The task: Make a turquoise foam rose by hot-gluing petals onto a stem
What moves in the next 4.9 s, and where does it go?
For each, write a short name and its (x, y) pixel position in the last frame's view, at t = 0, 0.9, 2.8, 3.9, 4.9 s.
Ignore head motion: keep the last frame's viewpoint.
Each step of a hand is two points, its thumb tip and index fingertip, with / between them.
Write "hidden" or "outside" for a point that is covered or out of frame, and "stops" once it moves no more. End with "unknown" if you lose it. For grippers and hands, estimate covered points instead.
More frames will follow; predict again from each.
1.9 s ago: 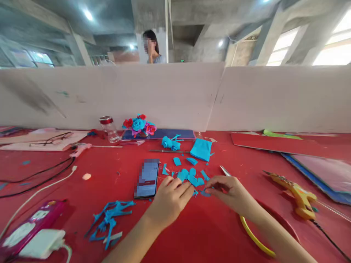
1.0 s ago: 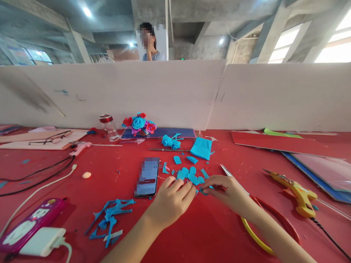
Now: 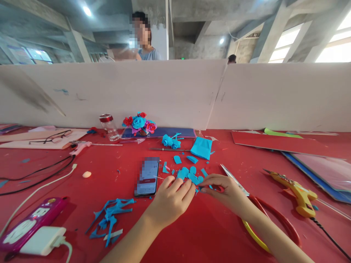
yellow hot glue gun: (296, 191) (296, 191) (292, 173) (236, 189) (238, 190)
turquoise foam petal: (203, 188) (205, 191) (190, 191) stops
left hand: (188, 190)/(194, 186) (190, 191)/(195, 187) (182, 182)/(191, 181) (180, 181)/(189, 180) (178, 181)/(189, 180)
right hand: (201, 188)/(197, 188) (207, 195)/(202, 193) (282, 178)/(285, 180) (222, 194)/(221, 191) (223, 194)/(222, 193)

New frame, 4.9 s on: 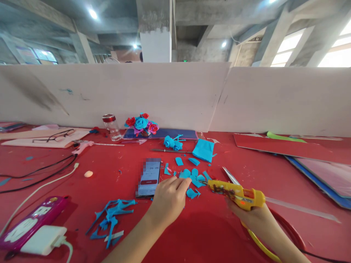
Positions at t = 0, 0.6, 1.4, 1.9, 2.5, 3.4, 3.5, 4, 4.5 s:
left hand: (181, 183)/(191, 183) (187, 188)/(192, 183) (189, 192)/(195, 185) (188, 190)/(194, 184) (185, 185)/(191, 180) (187, 191)/(194, 184) (187, 192)/(194, 185) (190, 194)/(196, 187) (190, 194)/(195, 186)
right hand: (226, 198)/(224, 196) (226, 197)/(225, 196) (230, 200)/(235, 203) (227, 201)/(230, 204) (225, 200)/(221, 193) (225, 199)/(222, 195) stops

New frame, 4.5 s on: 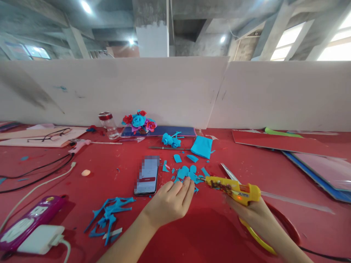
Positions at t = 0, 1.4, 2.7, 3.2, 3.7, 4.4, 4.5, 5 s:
yellow hot glue gun: (239, 189) (245, 191) (240, 189) (280, 176) (291, 189) (289, 191) stops
turquoise foam petal: (191, 190) (191, 190) (191, 190) (191, 190) (191, 190) (194, 193) (193, 191) (197, 184)
left hand: (188, 190)/(193, 183) (185, 182)/(191, 179) (185, 187)/(192, 181) (181, 179)/(188, 175) (175, 178)/(184, 173) (174, 176)/(181, 174) (175, 176)/(182, 175) (192, 187)/(195, 180)
right hand: (223, 195)/(221, 190) (225, 195)/(223, 193) (223, 194)/(227, 198) (276, 176)/(272, 184) (288, 197)/(295, 207) (199, 190)/(195, 195) (199, 188)/(198, 193) (201, 187)/(202, 191)

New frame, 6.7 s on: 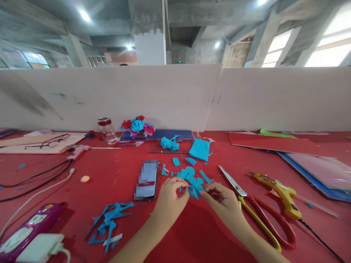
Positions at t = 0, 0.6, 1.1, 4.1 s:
thin wire stem: (184, 188) hidden hidden (147, 161)
turquoise foam petal: (196, 189) (220, 177) (225, 174) (217, 158)
left hand: (185, 188)/(191, 189) (174, 191)/(187, 183) (182, 184)/(188, 183) (142, 165)/(146, 160)
right hand: (201, 190)/(204, 197) (219, 178)/(219, 177) (224, 175)/(230, 179) (220, 155)/(218, 155)

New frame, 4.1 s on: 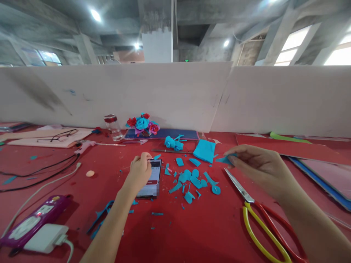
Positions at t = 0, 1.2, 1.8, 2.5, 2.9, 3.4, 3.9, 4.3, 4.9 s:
thin wire stem: (150, 159) hidden hidden hidden hidden hidden (195, 194) stops
turquoise foam petal: (224, 160) (210, 204) (210, 204) (210, 204) (210, 204) (210, 204) (210, 204) (210, 204) hidden
turquoise foam petal: (216, 190) (215, 188) (212, 189) (212, 190) (212, 190) (209, 197) stops
left hand: (146, 163)/(150, 158) (190, 194)/(195, 198) (190, 193)/(197, 196) (188, 193)/(197, 198) (190, 193)/(197, 197) (189, 194)/(199, 198) (189, 194)/(199, 200) (187, 193)/(198, 199) (188, 194)/(198, 197)
right hand: (228, 157)/(225, 157) (216, 184)/(214, 185) (214, 186)/(212, 189) (214, 188)/(213, 190) (215, 188)/(213, 190) (213, 194)/(208, 193) (213, 197)/(209, 200) (211, 197)/(208, 201) (213, 197)/(210, 195)

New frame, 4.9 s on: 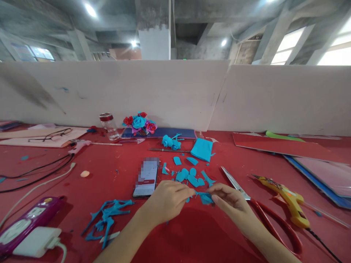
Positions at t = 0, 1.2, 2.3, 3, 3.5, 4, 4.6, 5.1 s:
left hand: (186, 193)/(196, 196) (188, 195)/(196, 199) (194, 197)/(197, 205) stops
right hand: (210, 195)/(207, 194) (206, 197)/(203, 196) (208, 193)/(208, 196) (209, 201)/(204, 199) (213, 201)/(206, 204) (205, 197)/(207, 196) (205, 198)/(202, 195) (205, 197)/(203, 195)

